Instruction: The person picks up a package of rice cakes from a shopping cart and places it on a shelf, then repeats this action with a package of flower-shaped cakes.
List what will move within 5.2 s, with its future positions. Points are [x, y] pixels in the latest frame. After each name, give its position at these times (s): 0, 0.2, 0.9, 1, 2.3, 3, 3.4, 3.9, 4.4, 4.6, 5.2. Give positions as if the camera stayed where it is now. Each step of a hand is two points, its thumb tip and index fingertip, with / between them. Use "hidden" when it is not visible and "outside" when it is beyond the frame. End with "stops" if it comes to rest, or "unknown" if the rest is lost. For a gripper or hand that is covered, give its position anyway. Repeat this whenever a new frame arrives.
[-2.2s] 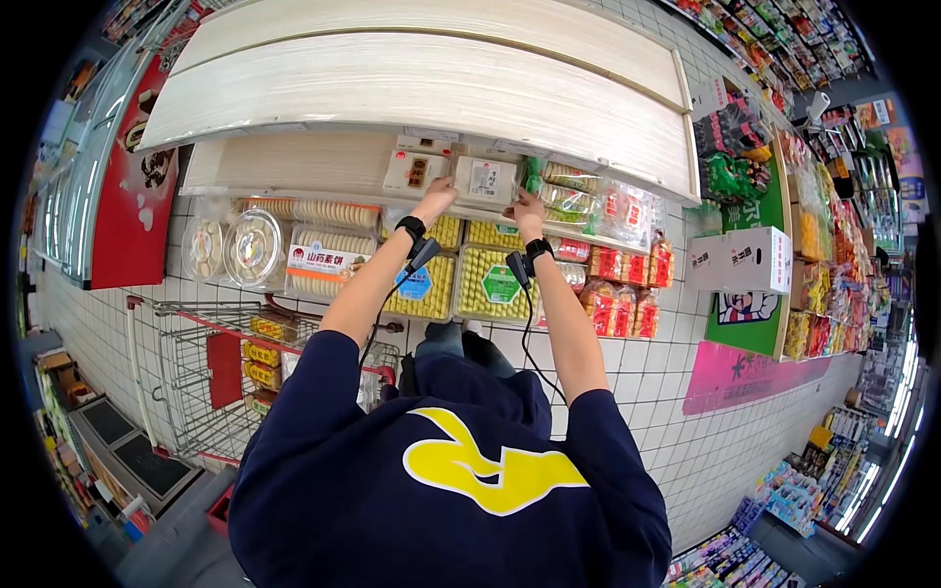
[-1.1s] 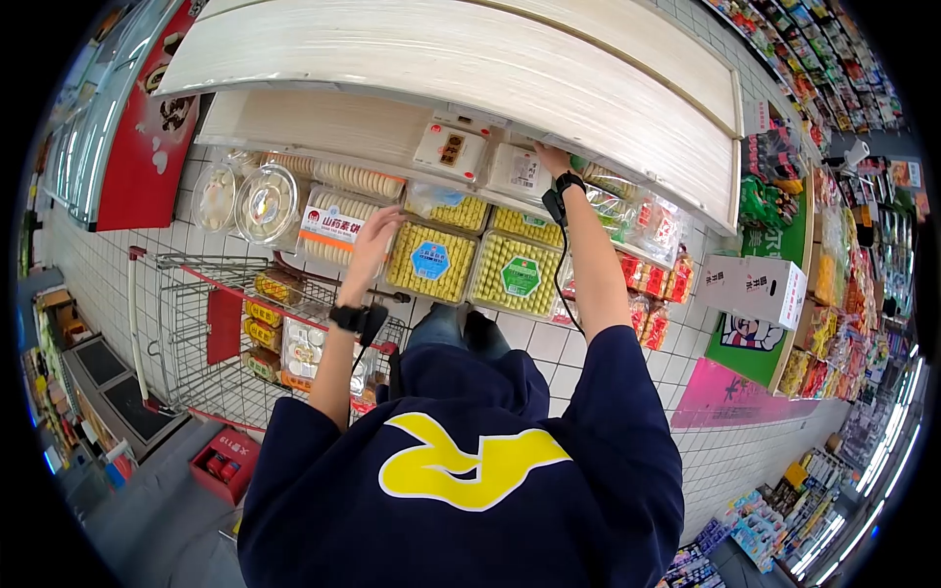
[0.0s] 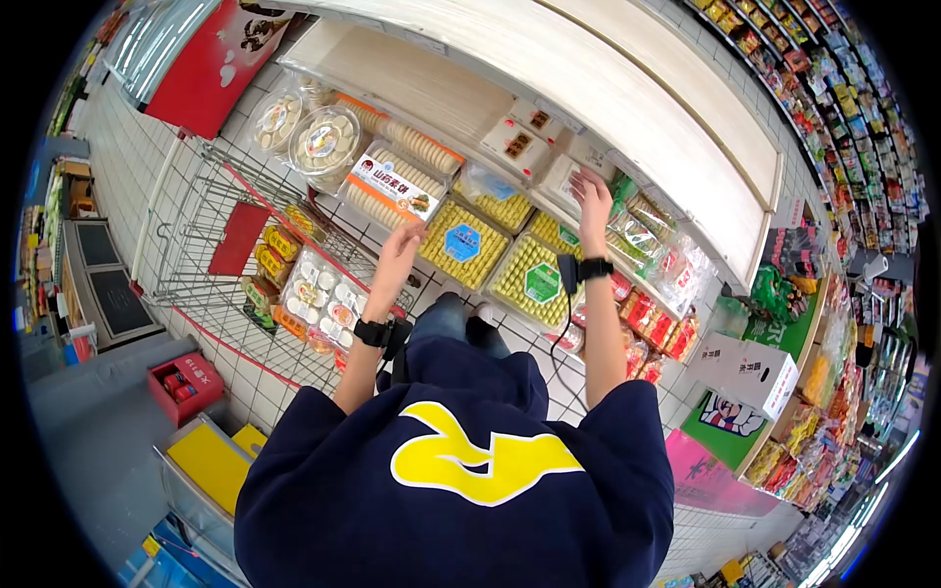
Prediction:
red-trimmed wire shopping cart: [272, 272] [272, 272] [272, 272] [272, 272] [277, 278] [289, 277] [293, 280] [288, 279] [281, 252] [280, 245] [273, 232]
left hand: [416, 234]/[421, 220] [420, 252]/[425, 235] [381, 351]/[381, 336] [373, 357]/[372, 343] [283, 365]/[271, 357] [279, 371]/[276, 368] [276, 370]/[273, 367] [268, 361]/[266, 359] [254, 331]/[250, 329] [251, 322]/[249, 320] [241, 308]/[239, 306]
right hand: [587, 176]/[581, 165] [615, 215]/[609, 206] [556, 285]/[548, 281] [549, 285]/[541, 280] [341, 304]/[342, 276] [345, 280]/[342, 261] [344, 279]/[340, 261] [331, 263]/[329, 248] [315, 231]/[315, 218] [314, 220]/[311, 206] [301, 203]/[299, 190]

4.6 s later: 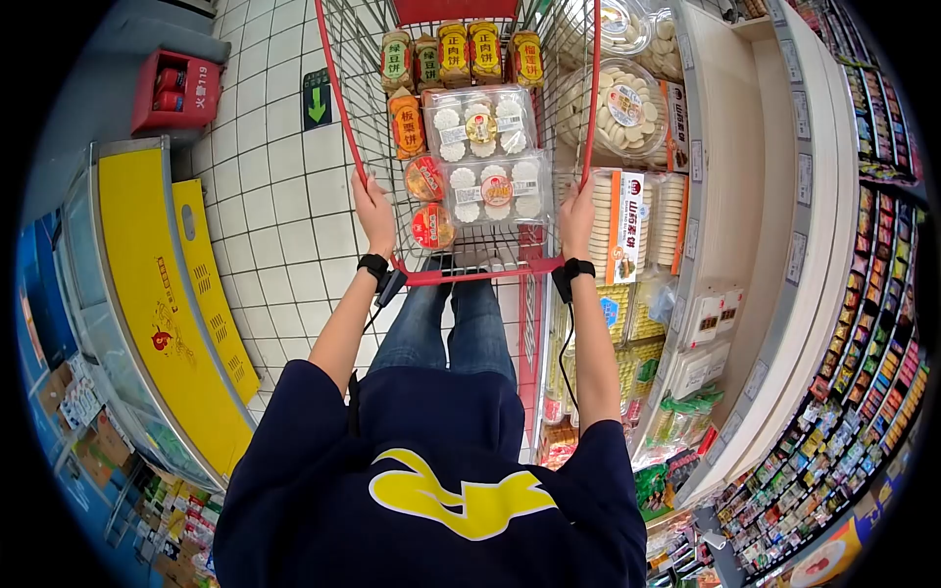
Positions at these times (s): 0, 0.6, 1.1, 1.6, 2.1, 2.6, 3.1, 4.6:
red-trimmed wire shopping cart: [463, 106] [473, 82] [475, 69] [476, 52] [475, 52] [475, 49] [480, 56] [482, 55]
clear pack of white flower-shaped cakes: [496, 190] [496, 190] [496, 190] [496, 190] [496, 190] [496, 190] [496, 190] [509, 133]
left hand: [372, 175]/[366, 164] [380, 147]/[374, 137] [383, 131]/[379, 123] [384, 115]/[381, 112] [383, 117]/[380, 113] [383, 114]/[383, 112] [383, 115]/[386, 115] [463, 144]/[463, 147]
right hand: [573, 183]/[585, 168] [582, 152]/[593, 138] [587, 128]/[594, 119] [586, 116]/[595, 108] [584, 121]/[591, 113] [586, 120]/[594, 112] [584, 119]/[590, 112] [540, 140]/[563, 127]

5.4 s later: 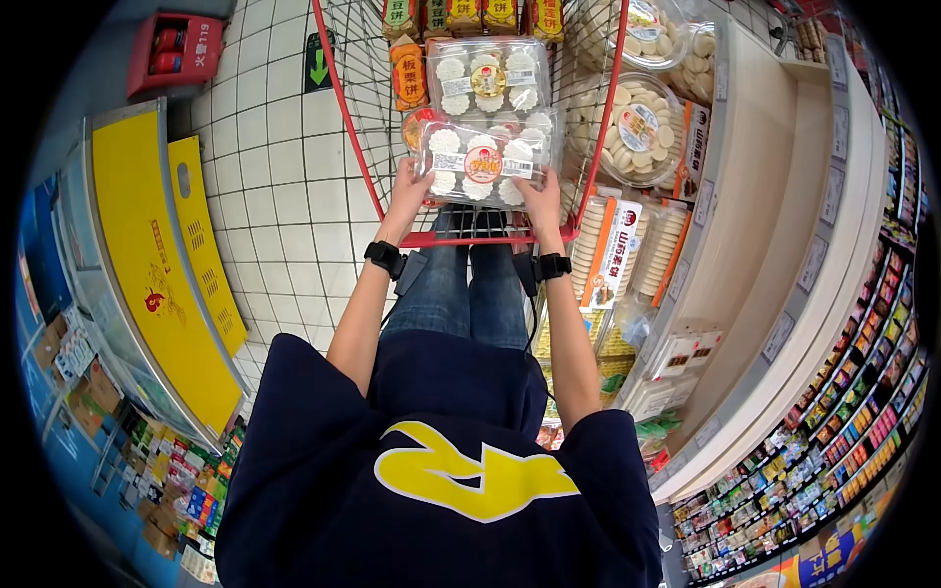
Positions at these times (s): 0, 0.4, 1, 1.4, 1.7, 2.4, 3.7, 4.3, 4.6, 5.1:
clear pack of white flower-shaped cakes: [482, 163] [480, 156] [506, 151] [577, 176] [637, 221] [690, 293] [709, 294] stops
left hand: [434, 169]/[425, 156] [423, 161]/[414, 142] [445, 151]/[435, 129] [524, 158]/[516, 133] [606, 194]/[606, 175] [693, 264]/[696, 251] [711, 254]/[722, 255] [706, 259]/[722, 257] [698, 252]/[709, 247] [593, 175]/[603, 166]
right hand: [515, 173]/[532, 161] [523, 176]/[539, 157] [552, 177]/[560, 157] [612, 210]/[619, 192] [654, 258]/[658, 244] [679, 329]/[685, 329] [688, 301]/[698, 320] [688, 301]/[698, 320] [689, 299]/[701, 312] [687, 243]/[691, 228]

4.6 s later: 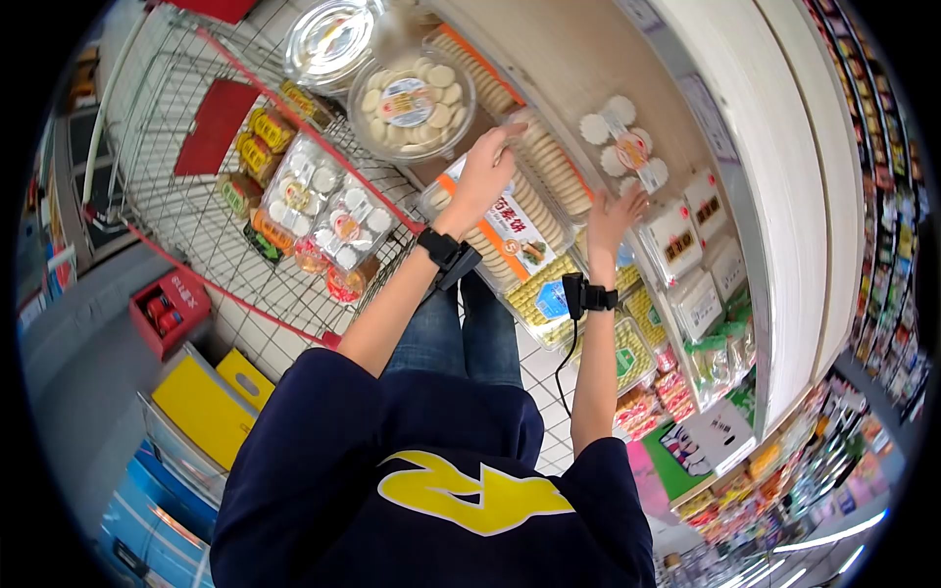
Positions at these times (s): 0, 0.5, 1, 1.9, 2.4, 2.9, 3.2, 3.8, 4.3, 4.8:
clear pack of white flower-shaped cakes: [350, 225] [350, 225] [350, 225] [345, 226] [346, 229] [339, 243] [327, 242] [309, 239] [314, 217] [392, 173]
left hand: [511, 144]/[523, 125] [343, 208]/[347, 192] [310, 266]/[310, 250] [325, 266]/[324, 259] [324, 263]/[327, 254] [320, 281]/[318, 272] [304, 286]/[302, 275] [287, 286]/[281, 274] [287, 265]/[280, 250] [341, 212]/[333, 191]
right hand: [600, 182]/[639, 178] [474, 157]/[472, 137] [367, 199]/[358, 188] [359, 220]/[367, 207] [368, 220]/[379, 198] [368, 232]/[369, 214] [358, 232]/[362, 214] [340, 227]/[346, 208] [355, 209]/[363, 188] [452, 185]/[465, 167]

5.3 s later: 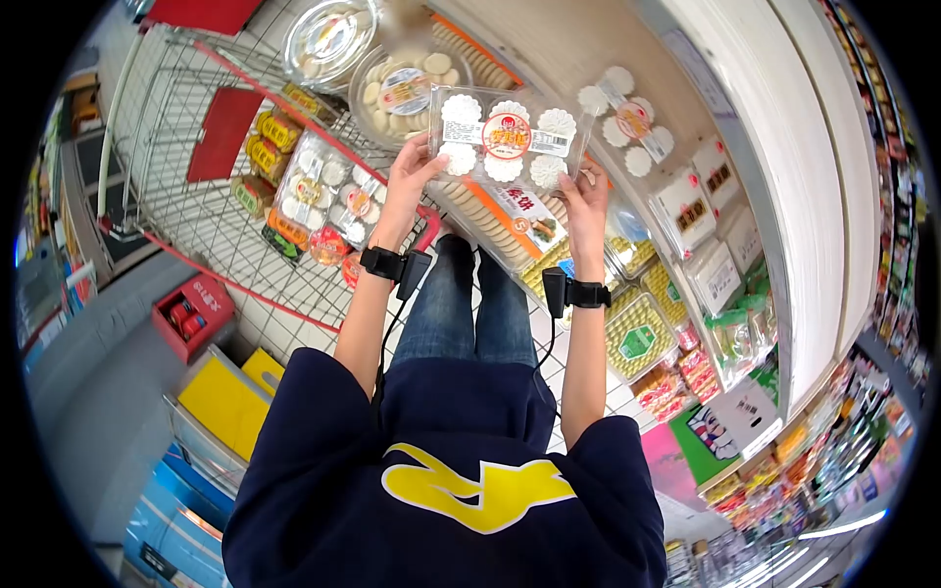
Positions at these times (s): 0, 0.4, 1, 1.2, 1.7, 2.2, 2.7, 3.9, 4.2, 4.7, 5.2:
clear pack of white flower-shaped cakes: [506, 135] [580, 137] [630, 119] [642, 115] stops
left hand: [446, 154]/[441, 131] [528, 133]/[526, 111] [583, 94]/[590, 74] [592, 89]/[604, 67] [586, 87]/[593, 67] [576, 85]/[582, 67] [537, 98]/[544, 77] [306, 266]/[308, 253] [316, 261]/[316, 250] [337, 242]/[339, 237] [341, 241]/[349, 236]
right hand: [563, 172]/[577, 162] [621, 192]/[635, 185] [653, 183]/[668, 179] [661, 178]/[673, 173] [657, 176]/[677, 173] [659, 182]/[679, 170] [620, 161]/[619, 147] [332, 194]/[325, 187] [355, 193]/[357, 170] [375, 196]/[387, 164] [376, 195]/[388, 164]

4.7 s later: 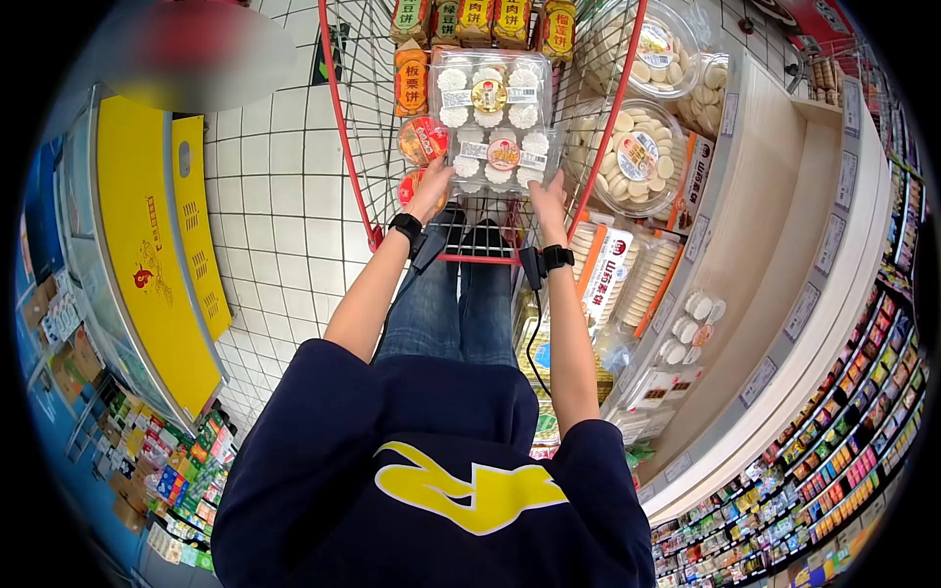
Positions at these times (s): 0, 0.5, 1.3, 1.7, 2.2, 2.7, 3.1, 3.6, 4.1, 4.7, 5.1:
clear pack of white flower-shaped cakes: [503, 154] [501, 155] [493, 167] [496, 157] [531, 139] [581, 155] [648, 202] [704, 290] [718, 349] [722, 342] [721, 337]
left hand: [455, 161]/[450, 151] [458, 163]/[461, 164] [441, 173]/[443, 174] [436, 163]/[435, 159] [452, 143]/[447, 125] [505, 146]/[500, 128] [594, 177]/[591, 159] [689, 258]/[690, 242] [727, 318]/[729, 309] [739, 308]/[740, 302] [733, 319]/[736, 313]
right hand: [532, 177]/[561, 165] [533, 177]/[560, 166] [531, 184]/[545, 180] [535, 182]/[550, 176] [576, 177]/[599, 161] [614, 200]/[634, 186] [660, 247]/[675, 238] [691, 325]/[698, 323] [693, 375]/[696, 376] [710, 376]/[710, 376] [706, 369]/[703, 367]

